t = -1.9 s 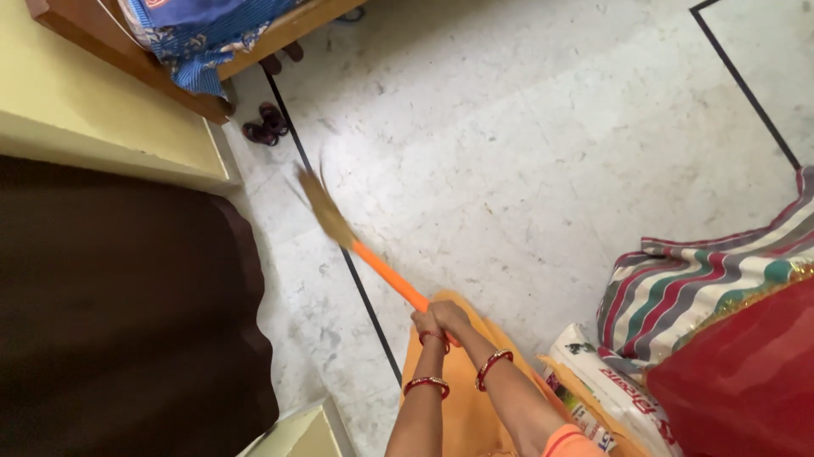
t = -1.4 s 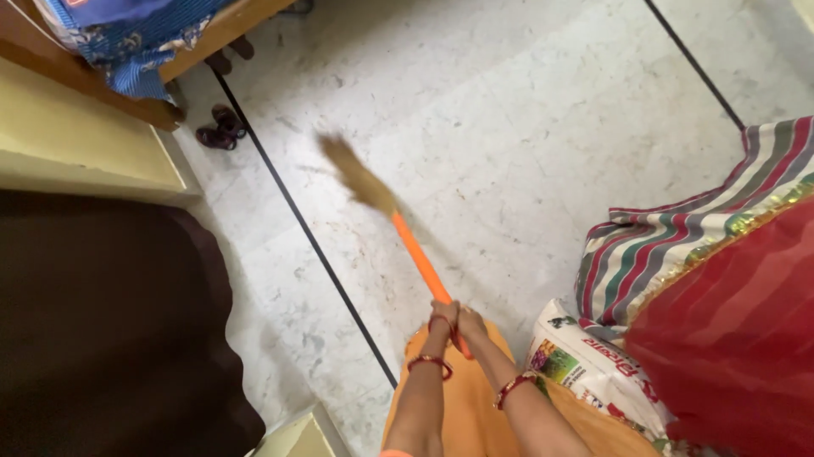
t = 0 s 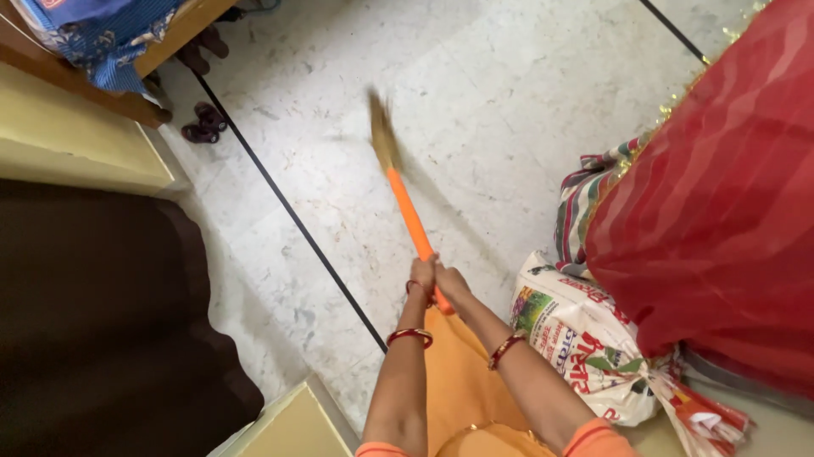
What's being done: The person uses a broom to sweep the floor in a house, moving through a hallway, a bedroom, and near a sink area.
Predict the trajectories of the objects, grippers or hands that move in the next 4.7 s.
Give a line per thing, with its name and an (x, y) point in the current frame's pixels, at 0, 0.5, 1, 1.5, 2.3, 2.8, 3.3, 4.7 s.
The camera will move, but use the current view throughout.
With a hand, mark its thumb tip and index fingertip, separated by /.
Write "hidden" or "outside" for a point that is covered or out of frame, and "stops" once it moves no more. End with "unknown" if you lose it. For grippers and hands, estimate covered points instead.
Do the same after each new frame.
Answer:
grass broom with orange handle: (402, 197) (379, 274) (440, 222) (335, 153) (380, 61) (301, 64) outside outside
left hand: (440, 248)/(436, 260) (435, 307)/(438, 318) (479, 280)/(462, 288) (387, 209)/(382, 208) (384, 119)/(378, 116) (335, 94)/(334, 102) (418, 40)/(414, 45) outside
right hand: (438, 260)/(434, 286) (439, 311)/(439, 331) (478, 286)/(468, 309) (393, 219)/(400, 239) (385, 127)/(383, 153) (340, 97)/(347, 120) (416, 46)/(398, 67) outside

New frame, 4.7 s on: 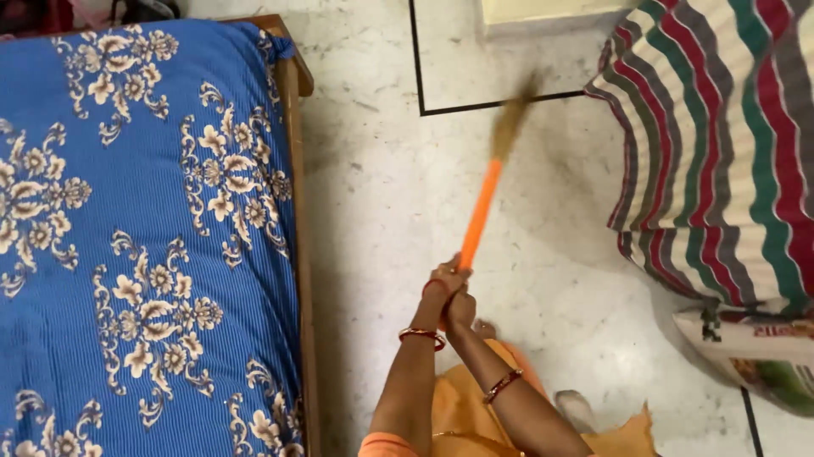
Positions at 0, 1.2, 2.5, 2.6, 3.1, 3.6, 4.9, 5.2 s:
grass broom with orange handle: (486, 196) (542, 166) (407, 122) (404, 122) (401, 159) (427, 188) (235, 194) (179, 202)
left hand: (469, 273)/(461, 257) (514, 217)/(507, 211) (471, 122)/(471, 131) (471, 124)/(477, 136) (454, 170)/(458, 183) (477, 200)/(479, 213) (325, 303)/(328, 294) (283, 299)/(283, 288)
right hand: (462, 275)/(444, 289) (502, 219)/(489, 212) (474, 135)/(482, 152) (472, 138)/(478, 154) (449, 179)/(448, 199) (475, 210)/(474, 228) (338, 308)/(339, 318) (285, 300)/(298, 314)

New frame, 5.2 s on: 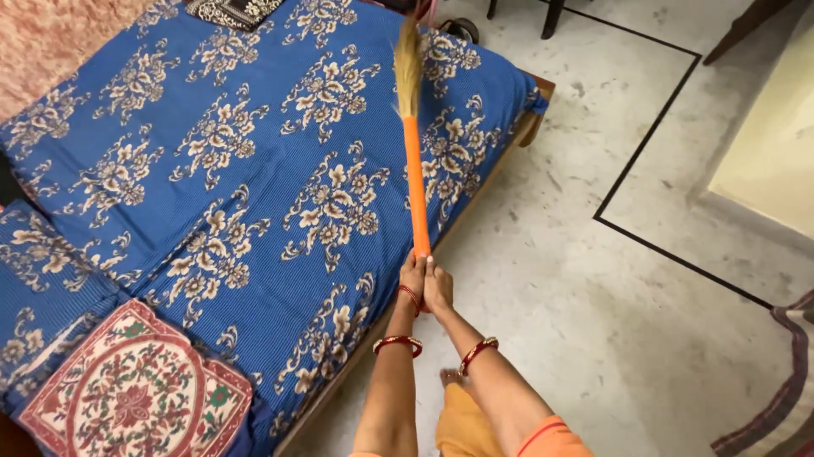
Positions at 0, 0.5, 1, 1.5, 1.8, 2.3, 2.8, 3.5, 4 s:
grass broom with orange handle: (413, 152) (406, 164) (404, 175) (401, 168) stops
left hand: (425, 255)/(427, 249) (422, 256)/(420, 252) (406, 266)/(384, 251) (510, 300)/(496, 263) (541, 333)/(526, 294) (548, 383)/(526, 339) (483, 429)/(462, 383) outside/(456, 413) outside/(487, 421)
right hand: (429, 255)/(423, 273) (425, 262)/(419, 281) (440, 275)/(461, 261) (526, 317)/(559, 294) (556, 350)/(590, 325) (554, 396)/(593, 368) (481, 436)/(518, 403) unknown

